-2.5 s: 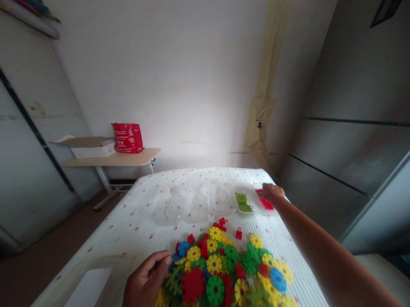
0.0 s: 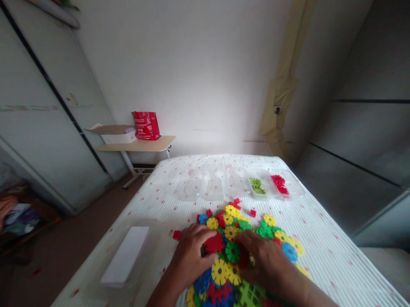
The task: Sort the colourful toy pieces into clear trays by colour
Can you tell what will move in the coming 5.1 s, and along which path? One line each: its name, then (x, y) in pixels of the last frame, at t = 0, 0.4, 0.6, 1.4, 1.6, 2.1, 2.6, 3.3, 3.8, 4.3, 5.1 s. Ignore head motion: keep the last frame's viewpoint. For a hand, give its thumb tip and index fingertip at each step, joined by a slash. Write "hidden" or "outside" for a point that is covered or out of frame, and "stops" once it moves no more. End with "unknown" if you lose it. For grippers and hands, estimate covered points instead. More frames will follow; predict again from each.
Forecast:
red solid square toy piece: (214, 244) (212, 232) (211, 231) (212, 233) (214, 232) (218, 231) (222, 235) (226, 240) (220, 235) (221, 234) (224, 238)
red lattice square toy piece: (243, 255) (251, 243) (254, 239) (254, 242) (255, 243) (238, 233) (226, 241) (229, 244) (222, 236) (223, 235) (226, 240)
red open frame toy piece: hidden hidden hidden hidden hidden outside outside outside outside outside (225, 242)
left hand: (211, 253)/(217, 234) (212, 242)/(213, 227) (211, 238)/(213, 226) (212, 241)/(214, 227) (213, 242)/(215, 226) (213, 232)/(214, 215) (218, 237)/(224, 231) (225, 244)/(226, 241) (218, 236)/(220, 235) (219, 235)/(221, 232) (221, 239)/(225, 235)
right hand: (246, 270)/(235, 247) (253, 257)/(245, 241) (261, 240)/(254, 240) (266, 248)/(256, 229) (261, 253)/(251, 237) (247, 244)/(242, 222) (233, 255)/(226, 229) (236, 252)/(225, 235) outside/(250, 279) outside/(261, 299) (229, 251)/(224, 231)

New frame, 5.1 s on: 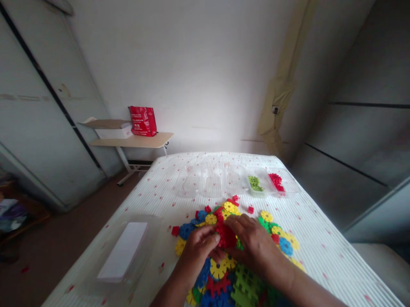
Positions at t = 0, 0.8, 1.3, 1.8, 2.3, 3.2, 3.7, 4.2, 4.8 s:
red solid square toy piece: (224, 234) (282, 184) (281, 184) hidden hidden hidden hidden hidden hidden
red lattice square toy piece: (225, 235) (282, 184) (281, 184) hidden hidden hidden hidden hidden hidden
red open frame toy piece: (227, 236) (285, 184) (283, 184) hidden hidden hidden hidden hidden hidden
red window square toy piece: (218, 286) (218, 286) (218, 286) (218, 286) (218, 286) (233, 246) (236, 243) (277, 195) (290, 177)
left hand: (221, 234)/(224, 230) (219, 231)/(220, 226) (219, 231)/(220, 228) (202, 221)/(204, 219) (184, 215)/(185, 213) (188, 216)/(189, 214) (189, 216)/(190, 215) (199, 222)/(200, 211) (201, 224)/(198, 212)
right hand: (228, 245)/(223, 227) (282, 193)/(279, 181) (289, 187)/(280, 176) (287, 178)/(282, 174) (236, 265)/(231, 274) (235, 231)/(238, 241) (240, 252)/(233, 237) (278, 203)/(274, 191) (292, 184)/(285, 171)

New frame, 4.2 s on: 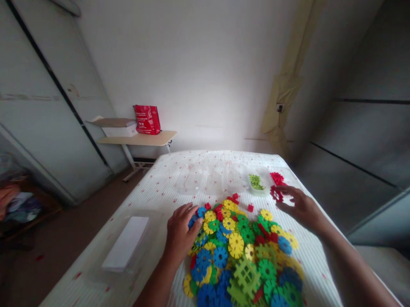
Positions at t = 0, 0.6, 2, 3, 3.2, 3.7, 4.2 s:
red window square toy piece: (277, 194) (292, 176) hidden hidden hidden hidden hidden
left hand: (198, 218)/(199, 208) (200, 220)/(197, 209) (205, 227)/(205, 216) (207, 230)/(210, 224) (215, 237)/(216, 228) stops
right hand: (278, 202)/(274, 190) (294, 183)/(287, 170) (263, 238)/(254, 224) (272, 278)/(258, 250) (260, 300)/(246, 264) (285, 240)/(276, 236) (279, 260)/(273, 243)

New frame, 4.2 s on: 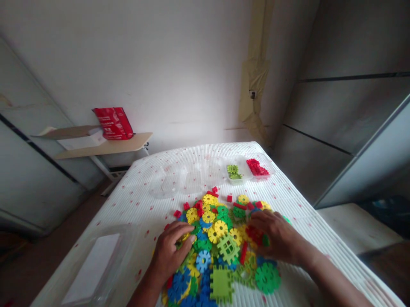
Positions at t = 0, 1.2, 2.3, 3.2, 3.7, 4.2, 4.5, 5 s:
red window square toy piece: (255, 235) hidden (254, 189) (257, 168) hidden hidden hidden hidden
flat red toy piece: (240, 206) (240, 206) (240, 206) (240, 206) (240, 206) (248, 200) (250, 200) (260, 176)
left hand: (192, 235)/(194, 230) (198, 258)/(201, 252) (185, 231)/(186, 240) (180, 226)/(181, 232) (165, 222)/(167, 220) stops

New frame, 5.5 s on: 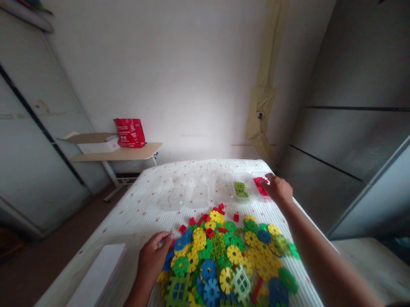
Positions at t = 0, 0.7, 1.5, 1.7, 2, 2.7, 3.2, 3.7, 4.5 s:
small red toy cube: (236, 217) (234, 215) hidden hidden hidden (267, 183) hidden hidden hidden
small red toy cube: (221, 206) (221, 206) (222, 205) (229, 202) (240, 196) (267, 183) hidden hidden hidden
small red toy block: hidden (173, 243) (173, 243) (173, 243) (173, 243) (173, 243) (170, 243) (175, 228) (174, 230)
left hand: (172, 234)/(173, 236) (172, 235)/(173, 235) (172, 235)/(173, 236) (173, 234)/(173, 235) (173, 234)/(173, 236) (173, 235)/(174, 235) (170, 249)/(175, 236) (174, 231)/(182, 218) (182, 231)/(182, 226)
right hand: (262, 182)/(264, 180) (236, 216)/(230, 216) (223, 210)/(221, 208) (226, 212)/(223, 210) (227, 214)/(224, 211) (265, 185)/(266, 185) (264, 195)/(265, 195) (253, 223)/(253, 224) (238, 229)/(234, 227)

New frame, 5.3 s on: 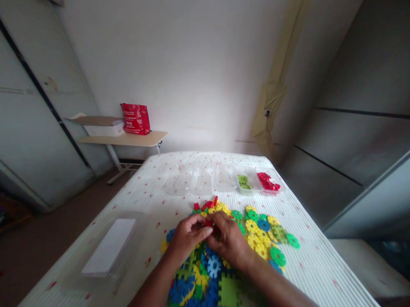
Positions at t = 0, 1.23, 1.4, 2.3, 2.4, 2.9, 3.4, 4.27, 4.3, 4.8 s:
long red toy piece: hidden (255, 269) (255, 272) (246, 251) (245, 249) (241, 239) (248, 229) (271, 180) (270, 180) hidden
narrow red toy piece: (171, 283) (171, 283) (175, 281) (175, 267) (176, 266) (176, 247) (178, 246) (198, 212) (198, 212) (211, 217)
left hand: (212, 229)/(209, 227) (160, 294)/(162, 283) (166, 290)/(166, 286) (185, 271)/(186, 256) (184, 268)/(186, 255) (176, 254)/(177, 245) (177, 252)/(180, 243) (200, 215)/(200, 206) (200, 215)/(200, 206) (207, 220)/(203, 212)
right hand: (209, 236)/(204, 224) (256, 252)/(258, 259) (254, 266)/(259, 278) (235, 240)/(234, 244) (236, 240)/(237, 248) (248, 232)/(245, 236) (248, 230)/(248, 233) (271, 176)/(270, 172) (270, 176)/(268, 173) (217, 221)/(211, 222)

